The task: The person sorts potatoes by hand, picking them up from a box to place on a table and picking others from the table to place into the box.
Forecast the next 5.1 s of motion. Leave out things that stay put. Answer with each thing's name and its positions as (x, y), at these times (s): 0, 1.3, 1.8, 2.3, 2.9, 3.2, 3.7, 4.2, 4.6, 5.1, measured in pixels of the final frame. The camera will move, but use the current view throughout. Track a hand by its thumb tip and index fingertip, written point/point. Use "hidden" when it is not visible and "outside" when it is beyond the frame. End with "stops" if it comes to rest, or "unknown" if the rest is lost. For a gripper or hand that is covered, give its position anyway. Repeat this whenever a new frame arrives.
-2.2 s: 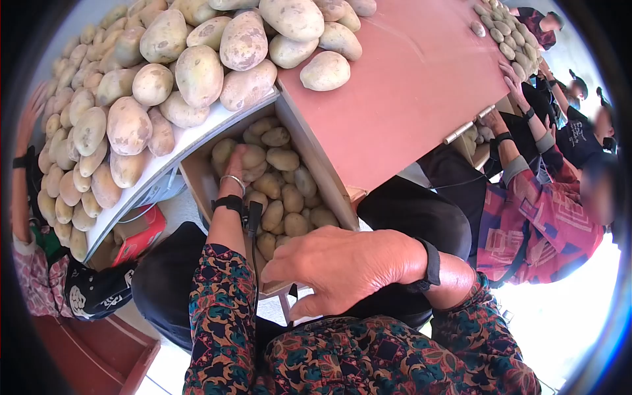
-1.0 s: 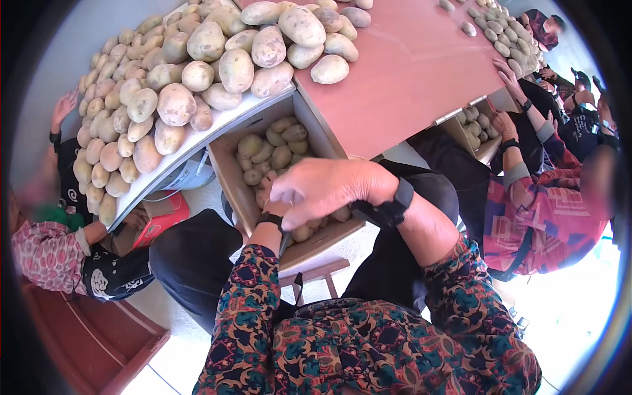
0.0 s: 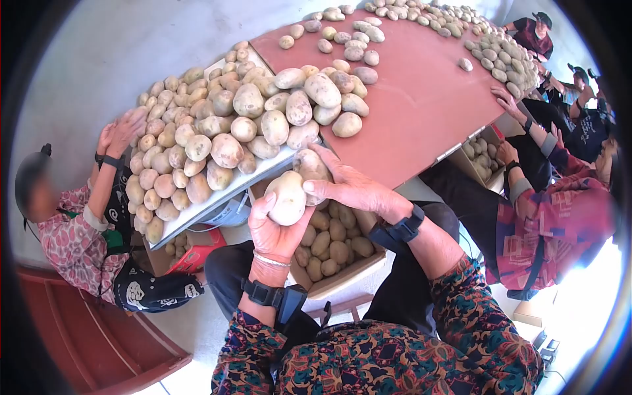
mottled pinkish potato: (311, 173) (251, 85) (257, 83) stops
pale round potato: (286, 197) (266, 171) (273, 159) (256, 116) (225, 115) stops
left hand: (271, 195)/(287, 169) (235, 164)/(253, 155) (231, 162)/(272, 142) (239, 163)/(272, 154) (240, 166)/(252, 159) (243, 166)/(258, 161) (235, 163)/(253, 155) (251, 158)/(264, 153) stops
right hand: (307, 188)/(315, 148) (258, 93)/(249, 72) (261, 181)/(270, 140) (247, 135)/(251, 103) (237, 149)/(233, 134) (317, 232)/(320, 219) (322, 202)/(319, 196) (312, 196)/(316, 189) (318, 198)/(319, 189) (319, 220)/(320, 207)

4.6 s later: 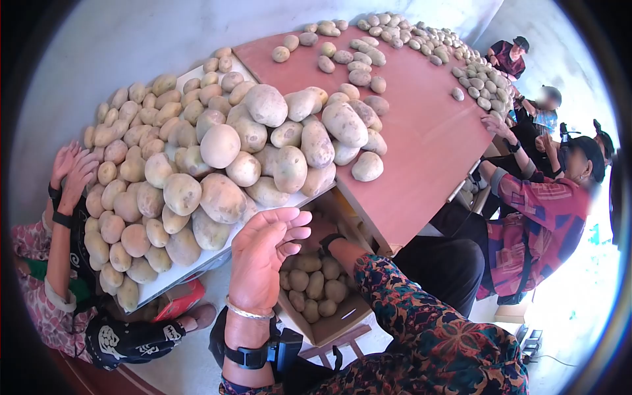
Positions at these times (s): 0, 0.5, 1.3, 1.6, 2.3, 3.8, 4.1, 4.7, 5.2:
large tan potato: hidden hidden (298, 246) (300, 246) (310, 234) (355, 138) (335, 69) (294, 77) (296, 79)
pale speckled potato: hidden hidden hidden (341, 273) (353, 125) hidden hidden hidden hidden
left hand: (280, 224)/(291, 211) (283, 219)/(295, 209) (283, 216)/(293, 206) (317, 239)/(284, 216) (280, 198)/(308, 207) (261, 161)/(304, 131) (299, 164)/(346, 147) (279, 164)/(335, 148) (246, 201)/(306, 168)
right hand: (307, 235)/(307, 224) (311, 258)/(309, 244) (307, 256)/(312, 245) (312, 268)/(303, 245) (362, 102)/(346, 111) (356, 161)/(344, 114) (329, 64)/(327, 47) (298, 80)/(295, 72) (316, 65)/(314, 60)

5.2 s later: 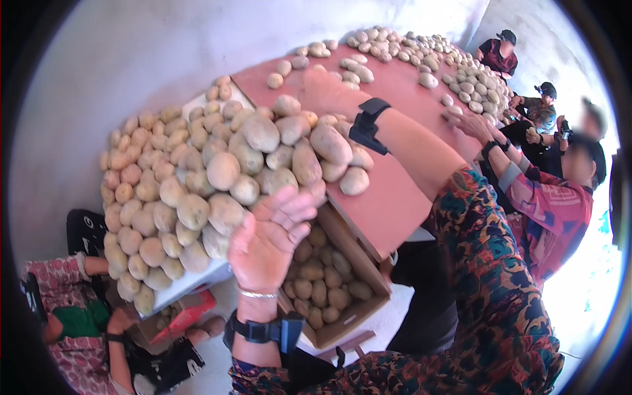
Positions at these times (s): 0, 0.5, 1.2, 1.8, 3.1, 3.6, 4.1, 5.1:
pale blotchy potato: hidden hidden hidden hidden (309, 287) (315, 109) (276, 108) (273, 113)
long tan potato: hidden hidden hidden hidden hidden (279, 231) (267, 227) (325, 126)
left hand: (241, 215)/(289, 187) (192, 245)/(250, 205) (167, 242)/(217, 199) (163, 244)/(202, 206) (285, 242)/(313, 226) (255, 217)/(282, 216) (245, 214)/(268, 209) (229, 220)/(267, 199)
right hand: (300, 94)/(300, 88) (354, 298)/(351, 282) (309, 296)/(303, 278) (310, 298)/(304, 279) (340, 320)/(306, 268) (310, 119)/(316, 93) (289, 114)/(268, 100) (315, 135)/(331, 101)

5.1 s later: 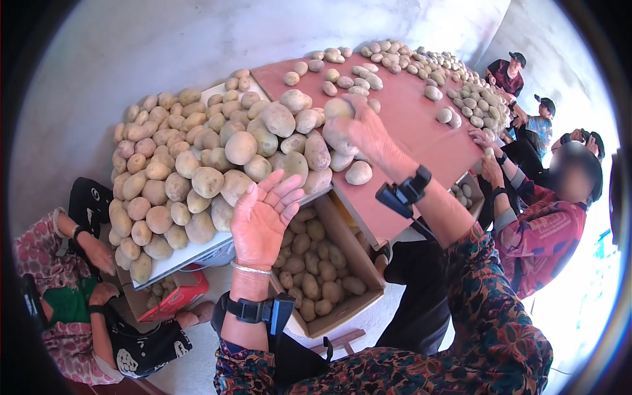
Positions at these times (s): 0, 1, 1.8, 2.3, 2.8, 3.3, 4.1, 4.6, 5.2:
long tan potato: (338, 118) (272, 140) stops
pale yellow oblong potato: hidden hidden hidden (309, 283) (320, 161) (303, 134) stops
yellowish oval potato: hidden hidden hidden hidden hidden hidden (329, 292) (304, 273) (234, 113)
left hand: (248, 184)/(282, 172) (230, 182)/(256, 175) (218, 186)/(252, 172) (196, 191)/(211, 189) (195, 194)/(206, 196) (196, 188)/(206, 187) (213, 183)/(225, 178) (200, 184)/(215, 184) (184, 199)/(199, 195)
right hand: (331, 121)/(346, 97) (295, 150)/(300, 119) (311, 283)/(318, 280) (302, 282)/(312, 280) (316, 170)/(330, 144) (318, 222)/(318, 218) (325, 287)/(328, 282) (303, 276)/(301, 267) (233, 128)/(234, 95)

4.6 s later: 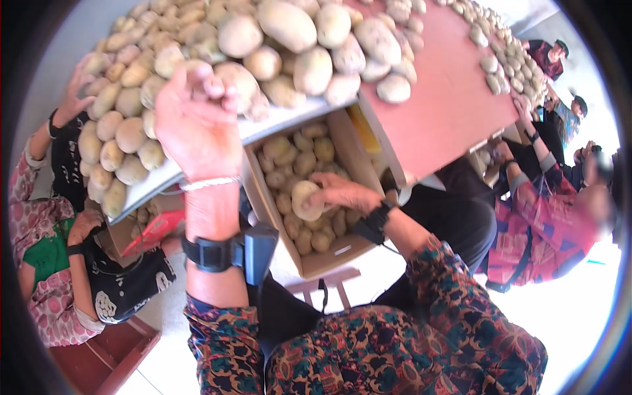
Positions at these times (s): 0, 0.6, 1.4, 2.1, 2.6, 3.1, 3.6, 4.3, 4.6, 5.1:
yellowish oval potato: (307, 200) outside (199, 30) stops
large beige potato: hidden hidden hidden hidden hidden hidden hidden (313, 212) (339, 158) (318, 24)
left hand: (173, 74)/(196, 73) (151, 100)/(172, 92) (142, 105)/(154, 98) (148, 91)/(173, 98) (207, 75)/(232, 85) (208, 78)/(227, 86) (191, 77)/(213, 82) (224, 76)/(243, 86) (319, 95)/(342, 114) (267, 80)/(296, 85)
right hand: (306, 206)/(305, 193) outside (214, 12)/(204, 10) (336, 192)/(336, 189) (329, 190)/(329, 181) (327, 188)/(331, 183) (319, 187)/(332, 176) (313, 216)/(320, 193) (360, 174)/(340, 125) (331, 15)/(331, 15)

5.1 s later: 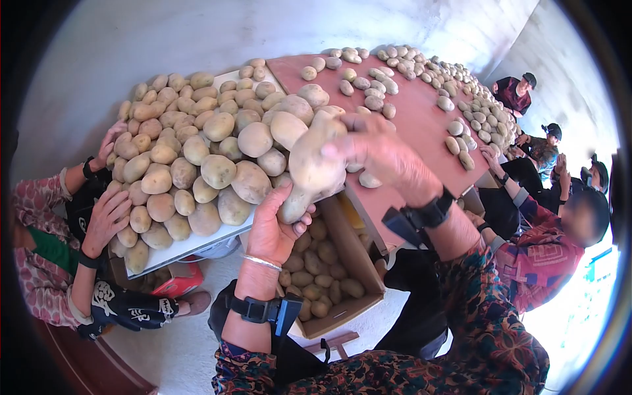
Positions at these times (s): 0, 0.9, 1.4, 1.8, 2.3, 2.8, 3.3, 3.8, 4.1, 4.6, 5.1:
large beige potato: (318, 158) (263, 92) (269, 93) stops
greenish oblong potato: (296, 203) (288, 185) (293, 190) (277, 106) (257, 104) stops
long pale potato: hidden hidden hidden hidden hidden hidden hidden hidden hidden (340, 290) (302, 220)
left hand: (281, 183)/(299, 185) (270, 179)/(284, 178) (274, 179)/(286, 170) (267, 176)/(292, 172) (265, 176)/(287, 172) (268, 182)/(291, 180) (266, 183)/(290, 175) (246, 173)/(278, 163) (233, 165)/(264, 160) (201, 179)/(213, 172) (202, 186)/(205, 180)
right hand: (325, 153)/(323, 138) (270, 105)/(263, 105) (304, 208)/(274, 185) (280, 114)/(276, 108) (279, 107)/(267, 106) (386, 126)/(389, 105) (351, 285)/(350, 278) (344, 289)/(344, 283) (343, 288)/(343, 286) (339, 292)/(338, 285) (307, 225)/(286, 191)

